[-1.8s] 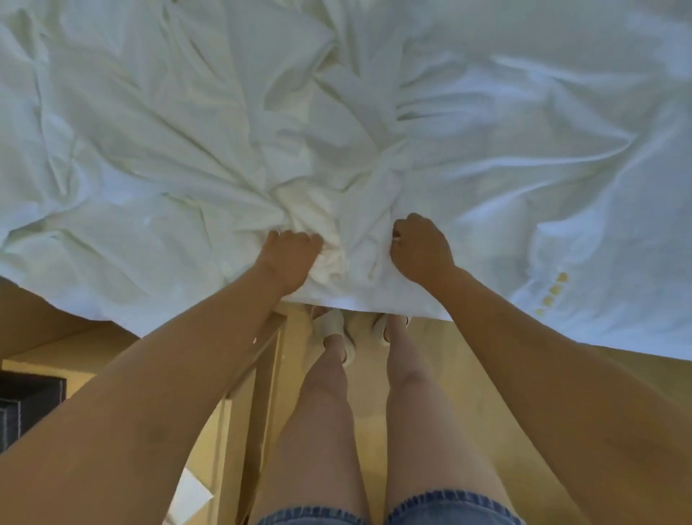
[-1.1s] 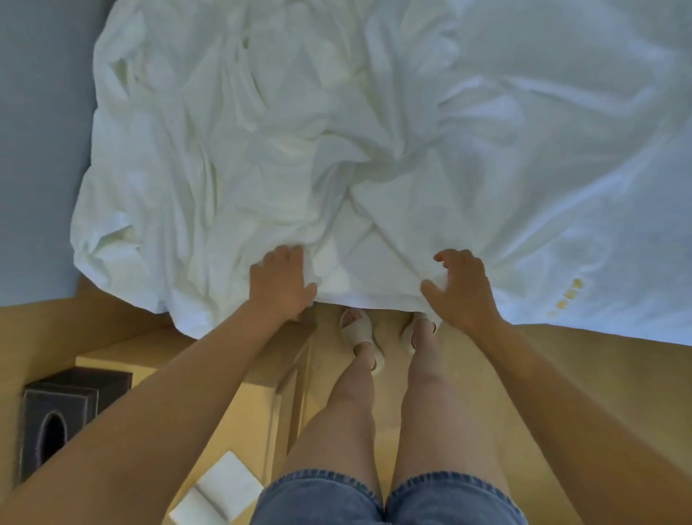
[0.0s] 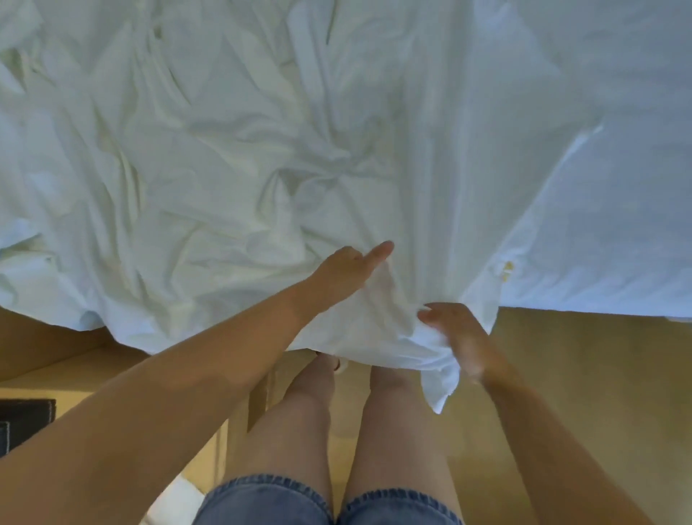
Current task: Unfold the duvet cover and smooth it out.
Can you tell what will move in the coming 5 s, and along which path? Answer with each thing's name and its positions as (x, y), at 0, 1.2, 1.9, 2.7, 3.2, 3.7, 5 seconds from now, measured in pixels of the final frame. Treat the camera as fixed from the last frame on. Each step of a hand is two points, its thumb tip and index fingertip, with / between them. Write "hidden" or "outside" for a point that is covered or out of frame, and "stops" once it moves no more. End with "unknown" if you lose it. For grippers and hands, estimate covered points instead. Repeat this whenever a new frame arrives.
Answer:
white duvet cover: (292, 162) outside hidden hidden hidden hidden hidden
left hand: (388, 243)/(369, 268) outside outside outside outside outside outside
right hand: (410, 312)/(416, 330) outside outside outside outside outside outside

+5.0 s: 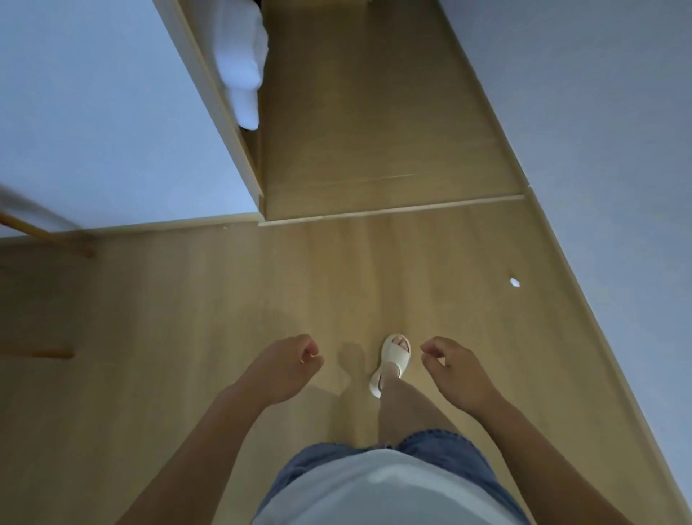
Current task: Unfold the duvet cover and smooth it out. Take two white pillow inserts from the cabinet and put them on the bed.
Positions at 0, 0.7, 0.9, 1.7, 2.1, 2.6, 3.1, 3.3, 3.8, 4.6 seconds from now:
white quilted duvet insert: (240, 54) (240, 54) (240, 54) (206, 36) (212, 75) (212, 73) outside outside (201, 24) (208, 33)
left hand: (319, 354)/(314, 354) (300, 84)/(298, 86) (280, 33)/(274, 34) (236, 73)/(235, 101) (231, 86)/(236, 106) (231, 97)/(235, 99) outside outside (250, 4)/(247, 14) (192, 16)/(201, 56)
right hand: (426, 357)/(421, 357) (347, 67)/(345, 74) (315, 26)/(312, 31) (233, 70)/(209, 50) (236, 88)/(213, 71) (230, 81)/(209, 66) outside outside (219, 22)/outside (202, 6)/outside

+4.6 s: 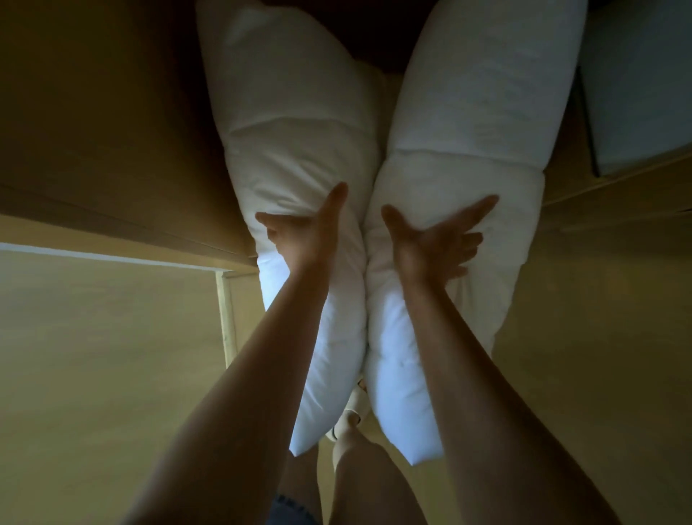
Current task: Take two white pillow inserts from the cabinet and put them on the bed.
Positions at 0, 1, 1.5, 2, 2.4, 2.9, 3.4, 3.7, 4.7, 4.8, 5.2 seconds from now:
white quilted duvet insert: (378, 206) outside outside outside outside outside outside hidden hidden hidden hidden
left hand: (341, 184)/(259, 215) outside outside outside outside outside outside outside unknown
right hand: (384, 203)/(493, 200) (379, 468)/(400, 446) outside outside outside outside outside unknown

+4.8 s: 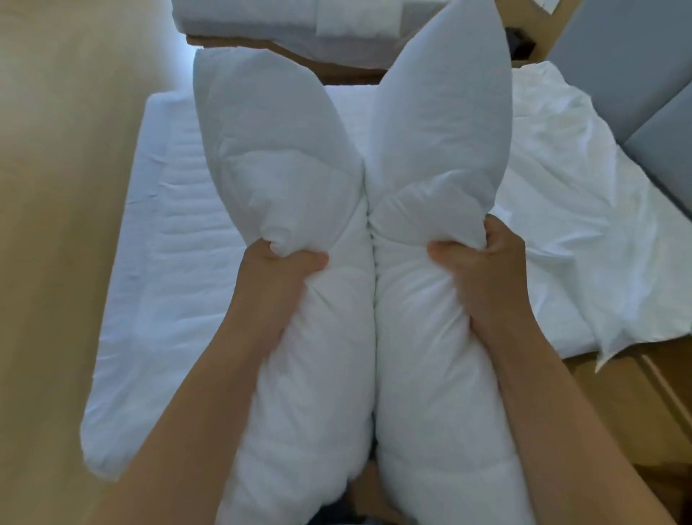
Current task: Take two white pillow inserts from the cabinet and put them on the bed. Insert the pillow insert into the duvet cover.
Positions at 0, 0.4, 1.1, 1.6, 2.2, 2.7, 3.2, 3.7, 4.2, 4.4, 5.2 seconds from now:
white quilted duvet insert: (373, 271) (378, 150) (381, 173) (364, 176) (366, 198) (425, 203) (412, 204) (464, 182) (556, 186) (560, 183) (452, 197)
left hand: (326, 256)/(318, 246) (351, 116)/(335, 126) (369, 146)/(341, 159) (340, 136)/(307, 137) (382, 164)/(369, 159) (509, 184)/(495, 168) (453, 200)/(401, 211) (538, 155)/(533, 153) (654, 168)/(654, 170) (625, 192)/(614, 185) (447, 256)/(436, 240)
right hand: (429, 243)/(439, 238) (416, 108)/(419, 101) (389, 148)/(404, 150) (372, 142)/(391, 131) (387, 151)/(404, 129) (513, 164)/(522, 162) (458, 208)/(467, 195) (539, 162)/(545, 152) (667, 175)/(655, 174) (670, 182)/(665, 175) (479, 240)/(472, 229)

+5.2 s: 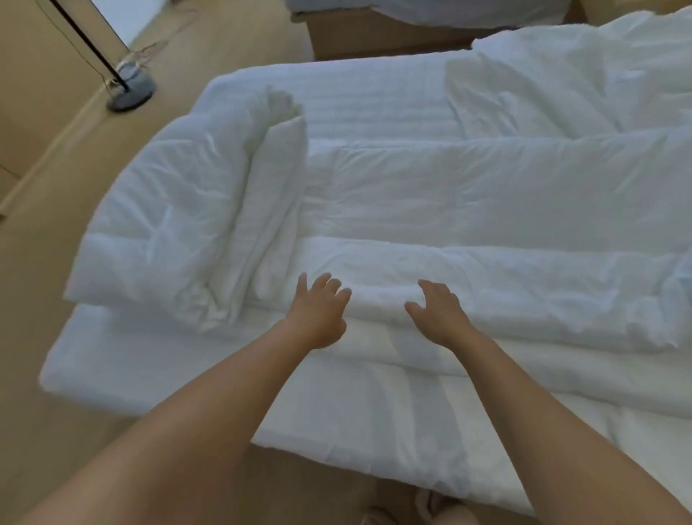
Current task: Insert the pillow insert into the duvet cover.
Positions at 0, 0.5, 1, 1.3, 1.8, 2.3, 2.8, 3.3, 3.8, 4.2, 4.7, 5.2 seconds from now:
white quilted duvet insert: (389, 227) (280, 201) (144, 209) (132, 212) (127, 199) (167, 220) (246, 235) (250, 224) (282, 139) (304, 208) (304, 208) (280, 198)
left hand: (342, 313)/(347, 284) (232, 270)/(228, 218) (60, 272)/(65, 246) (26, 261)/(26, 227) (26, 188)/(42, 177) (66, 183)/(66, 182) (104, 215)/(124, 219) (142, 146)/(148, 154) (231, 24)/(222, 22) (232, 69)/(237, 74) (183, 133)/(198, 139) (145, 186)/(172, 184)
right hand: (407, 300)/(420, 279) (216, 222)/(272, 225) (93, 218)/(121, 201) (62, 218)/(77, 191) (12, 216)/(26, 216) (53, 190)/(64, 195) (111, 230)/(118, 259) (125, 130)/(133, 128) (196, 24)/(212, 26) (212, 90)/(221, 95) (166, 168)/(174, 172) (113, 192)/(110, 186)

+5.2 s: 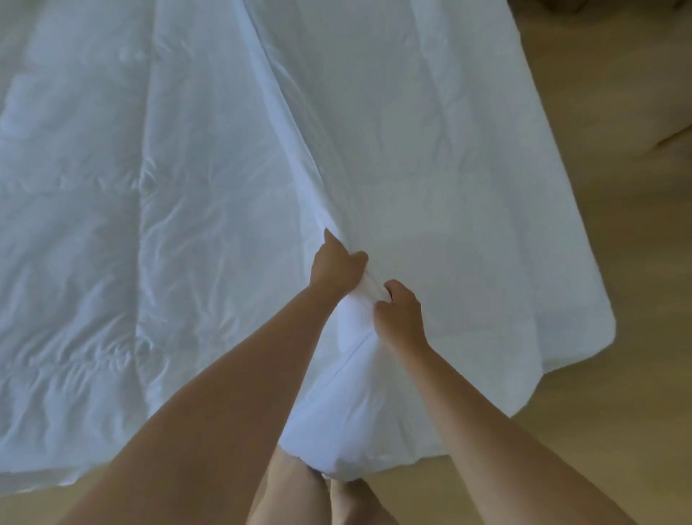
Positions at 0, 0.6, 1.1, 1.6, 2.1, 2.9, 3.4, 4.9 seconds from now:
white quilted duvet insert: (270, 184) (319, 183) (486, 199) (464, 206) (303, 211) (64, 245) outside outside
left hand: (359, 254)/(333, 233) (479, 248)/(480, 234) (684, 316)/(633, 295) (564, 323)/(550, 283) (297, 395)/(276, 364) outside outside outside
right hand: (387, 313)/(385, 306) (475, 183)/(476, 186) outside (599, 278)/(625, 240) (333, 342)/(361, 297) (15, 372)/(63, 299) outside outside

